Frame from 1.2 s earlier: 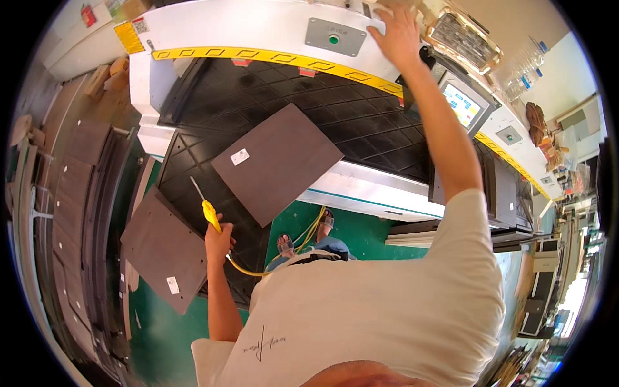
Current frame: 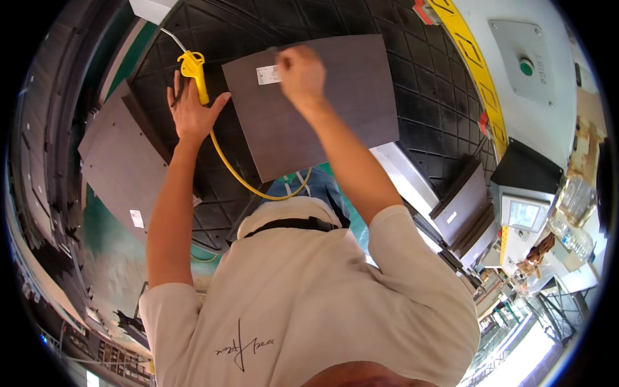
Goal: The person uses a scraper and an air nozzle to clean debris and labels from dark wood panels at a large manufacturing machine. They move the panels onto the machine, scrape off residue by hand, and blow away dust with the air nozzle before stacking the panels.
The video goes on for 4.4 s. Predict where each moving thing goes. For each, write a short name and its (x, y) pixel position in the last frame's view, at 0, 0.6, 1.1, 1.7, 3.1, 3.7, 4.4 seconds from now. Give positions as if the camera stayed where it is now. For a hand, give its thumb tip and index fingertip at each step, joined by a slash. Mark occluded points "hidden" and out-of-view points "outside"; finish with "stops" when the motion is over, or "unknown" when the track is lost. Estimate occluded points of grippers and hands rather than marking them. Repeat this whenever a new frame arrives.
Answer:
yellow air nozzle gun with hose: (193, 68) (184, 69) (195, 71) (209, 75) (198, 53) (202, 50) (212, 68)
small metal scraper blade: (274, 51) (361, 41) (242, 125) (271, 153) hidden (374, 82) (346, 133)
left hand: (226, 94)/(194, 74) (204, 94)/(187, 81) (208, 81)/(193, 72) (220, 88)/(202, 68) (229, 84)/(194, 63) (232, 81)/(199, 57) (235, 81)/(200, 56)
right hand: (286, 58)/(288, 58) (355, 47)/(360, 45) (258, 125)/(260, 125) (282, 159)/(284, 158) (382, 56)/(380, 51) (390, 88)/(381, 80) (361, 120)/(354, 117)

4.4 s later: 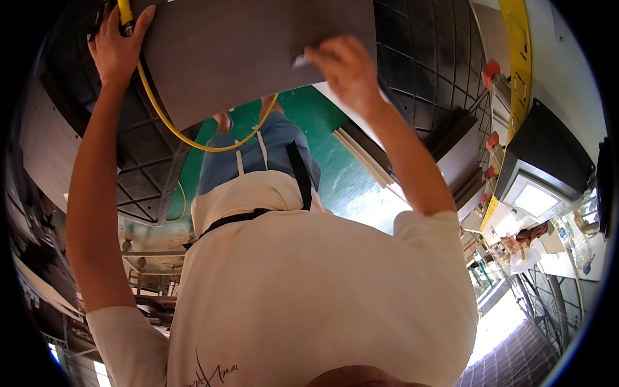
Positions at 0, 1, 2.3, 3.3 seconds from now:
yellow air nozzle gun with hose: (125, 8) (164, 159) (146, 130) (78, 118)
small metal scraper blade: (301, 61) (336, 74) outside outside
left hand: (150, 14)/outside (165, 187)/(148, 171) (160, 151)/(154, 148) (111, 118)/(119, 118)
right hand: (323, 44)/(312, 40) (337, 80)/(337, 75) outside outside

